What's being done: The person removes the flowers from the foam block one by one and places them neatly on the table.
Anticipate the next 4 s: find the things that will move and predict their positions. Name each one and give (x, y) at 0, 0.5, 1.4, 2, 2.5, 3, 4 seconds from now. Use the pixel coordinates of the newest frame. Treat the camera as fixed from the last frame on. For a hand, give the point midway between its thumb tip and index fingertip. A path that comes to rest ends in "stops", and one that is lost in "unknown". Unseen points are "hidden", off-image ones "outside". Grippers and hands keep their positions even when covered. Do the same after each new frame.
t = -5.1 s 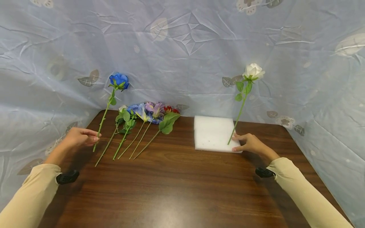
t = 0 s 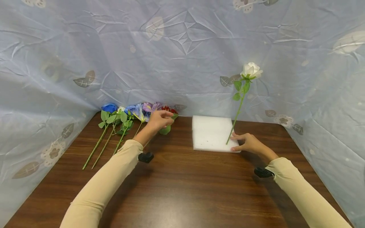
left hand: (173, 118) (208, 128) (228, 136) stops

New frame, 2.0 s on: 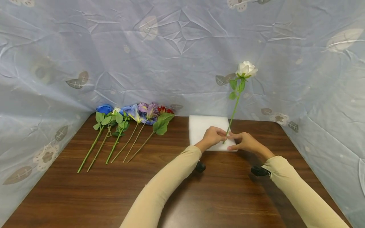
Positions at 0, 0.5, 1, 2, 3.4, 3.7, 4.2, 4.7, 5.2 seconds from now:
large white rose with stem: (238, 99) (238, 99) (238, 100) (239, 98) (233, 96) (226, 97) (207, 102) (193, 112) (184, 121)
left hand: (226, 137) (226, 137) (226, 137) (227, 135) (216, 137) (206, 138) (187, 141) (171, 148) (162, 153)

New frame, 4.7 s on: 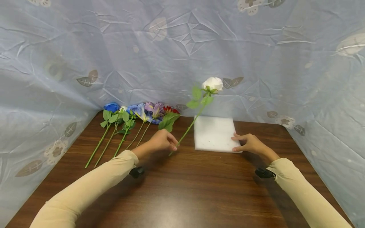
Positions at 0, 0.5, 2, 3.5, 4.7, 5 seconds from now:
large white rose with stem: (199, 113) (189, 121) (177, 132) stops
left hand: (177, 147) (168, 152) (158, 159) stops

